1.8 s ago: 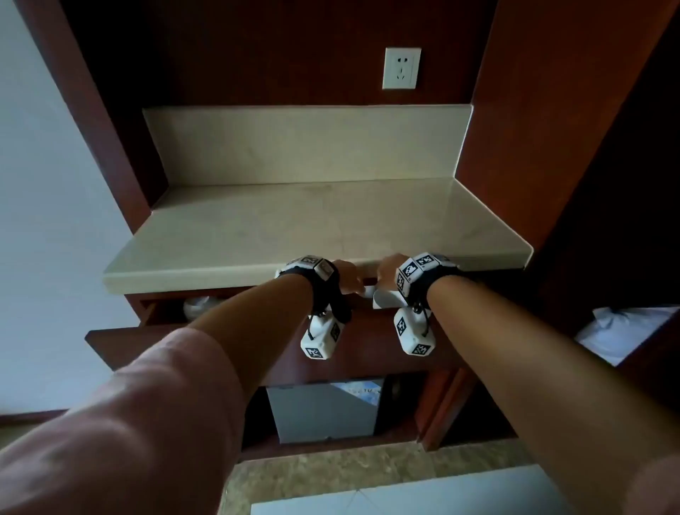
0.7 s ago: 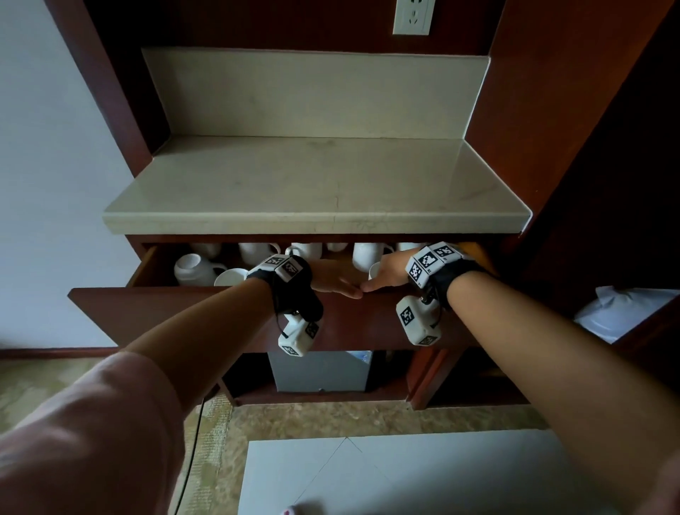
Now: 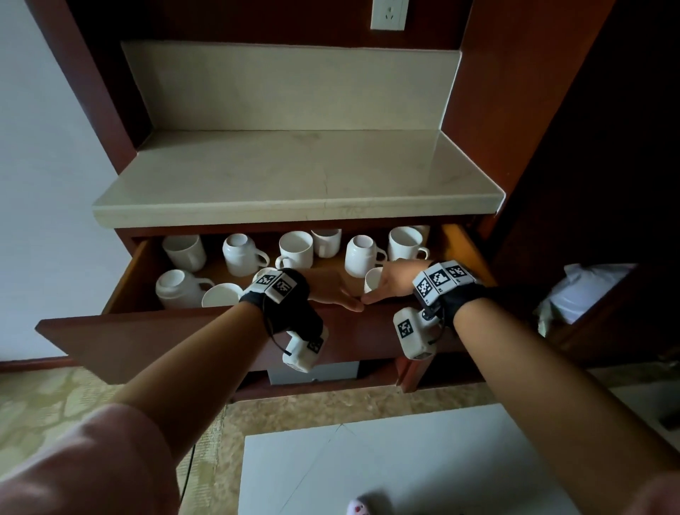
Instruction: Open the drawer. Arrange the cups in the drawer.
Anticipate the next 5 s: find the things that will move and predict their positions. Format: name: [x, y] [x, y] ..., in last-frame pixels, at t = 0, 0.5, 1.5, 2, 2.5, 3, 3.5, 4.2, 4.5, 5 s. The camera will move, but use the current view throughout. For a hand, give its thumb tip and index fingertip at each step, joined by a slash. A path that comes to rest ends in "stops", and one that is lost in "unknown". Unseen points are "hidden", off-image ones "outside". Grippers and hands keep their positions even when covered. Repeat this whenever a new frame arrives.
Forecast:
wooden drawer: [292, 303] [288, 322] [318, 315] stops
white cup: [421, 229] [421, 229] [421, 229] [421, 229] [423, 236] [421, 232] [415, 238] [425, 241] [431, 248] [434, 247]
left hand: [362, 307]/[356, 304] [369, 343]/[342, 341] [369, 299]/[364, 305] [347, 256]/[334, 241] [344, 269]/[335, 237] [335, 267]/[323, 234] [334, 262]/[320, 233] [334, 259]/[317, 235] [334, 257]/[318, 235] [332, 252]/[316, 239]
right hand: [359, 300]/[386, 292] [367, 330]/[399, 321] [380, 282]/[386, 288] [420, 238]/[425, 239] [413, 237]/[425, 243] [403, 234]/[421, 239] [410, 225]/[426, 239] [423, 236]/[426, 245] [427, 239]/[438, 263] [426, 250]/[435, 266]

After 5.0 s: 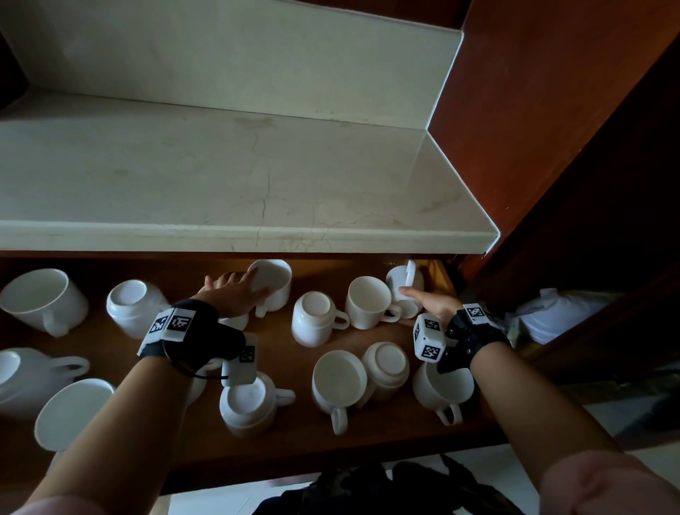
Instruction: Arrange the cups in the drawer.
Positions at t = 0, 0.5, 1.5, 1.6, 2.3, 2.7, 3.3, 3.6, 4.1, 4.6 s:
left hand: [272, 289]/[255, 264] [269, 286]/[255, 267] [274, 293]/[267, 264] [275, 293]/[267, 264] [267, 300]/[258, 264] [273, 291]/[243, 262] [251, 303]/[239, 268] stops
right hand: [394, 291]/[403, 308] [386, 302]/[412, 302] [393, 288]/[414, 263] [397, 300]/[416, 264] [399, 318]/[417, 283] [330, 303]/[342, 280] [282, 330]/[308, 316] [285, 338]/[307, 320] [297, 329]/[312, 302] [313, 334]/[306, 283]

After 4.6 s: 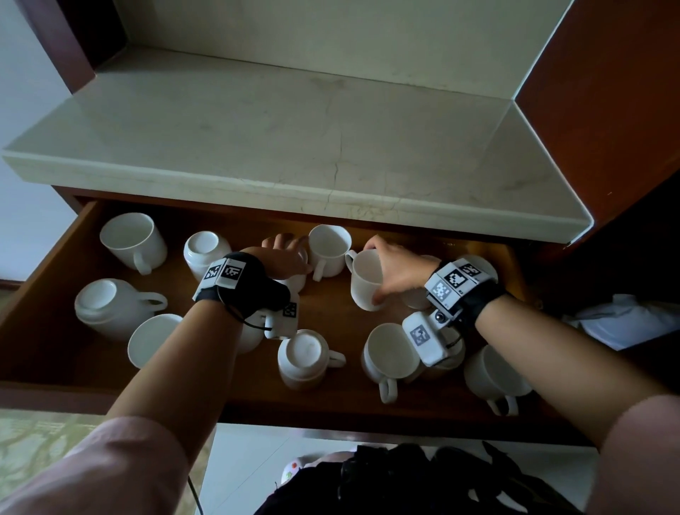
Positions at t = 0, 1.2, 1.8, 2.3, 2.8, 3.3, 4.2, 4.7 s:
white cup: [443, 350] [443, 350] [440, 352] [439, 353] [443, 350] [447, 352] [458, 319] [453, 326]
right hand: [370, 305]/[367, 254] [434, 337]/[431, 306] [411, 338]/[453, 339] [416, 338]/[440, 337] [414, 336]/[444, 334] [425, 341]/[441, 336] [456, 342]/[458, 286] [457, 352]/[451, 296]

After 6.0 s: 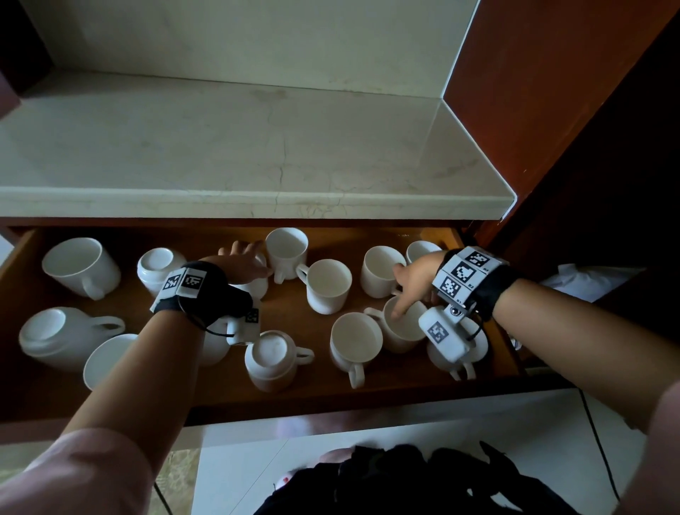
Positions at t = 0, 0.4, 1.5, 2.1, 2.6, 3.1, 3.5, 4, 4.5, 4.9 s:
white cup: [272, 360] [272, 360] hidden [284, 337] [279, 316] [286, 316] [291, 320] [291, 323] [280, 328] [275, 329]
right hand: [389, 312]/[397, 268] [354, 274]/[362, 248] stops

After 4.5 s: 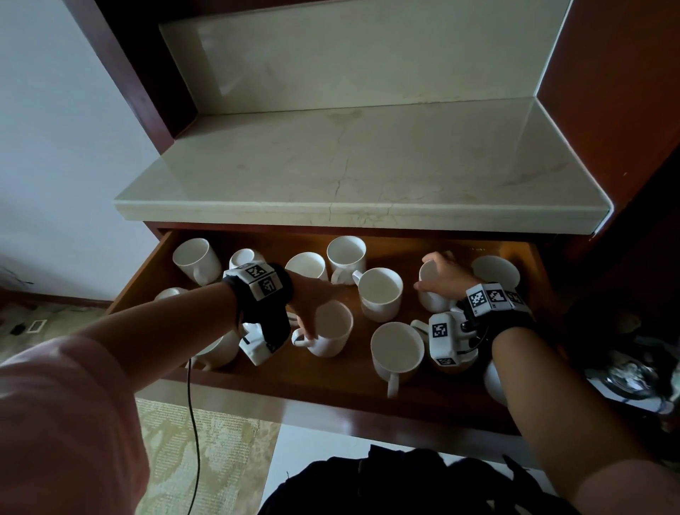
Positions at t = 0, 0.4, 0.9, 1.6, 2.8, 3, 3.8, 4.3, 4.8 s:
white cup: [246, 262] [246, 262] [246, 262] [246, 262] [210, 265] [214, 263] [214, 266] [206, 260] [198, 255]
left hand: [317, 342]/[346, 296] [306, 343]/[337, 300] [305, 344]/[335, 301] [296, 275]/[296, 260] [261, 277]/[255, 245] [262, 276]/[257, 246] [251, 285]/[262, 260] [247, 249]/[242, 255] [224, 241]/[229, 258]
right hand: [413, 286]/[424, 261] [414, 286]/[424, 262] [412, 287]/[424, 261] [397, 285]/[412, 257] [348, 293]/[368, 268] [352, 293]/[369, 269] [341, 291]/[374, 272] stops

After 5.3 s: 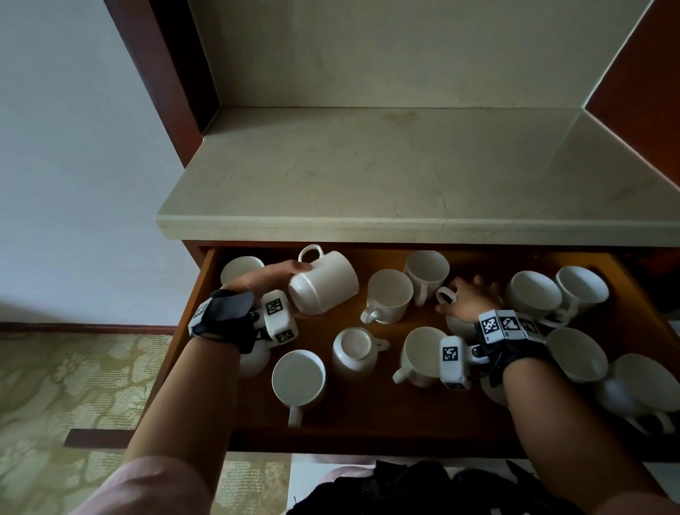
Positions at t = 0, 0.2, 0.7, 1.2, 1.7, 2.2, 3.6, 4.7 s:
left hand: [327, 273]/[318, 284] [304, 274]/[318, 277] [322, 277]/[314, 279] [317, 296]/[307, 275] [317, 310]/[306, 291] [308, 316]/[303, 294] [319, 293]/[319, 277] [395, 361]/[360, 329]

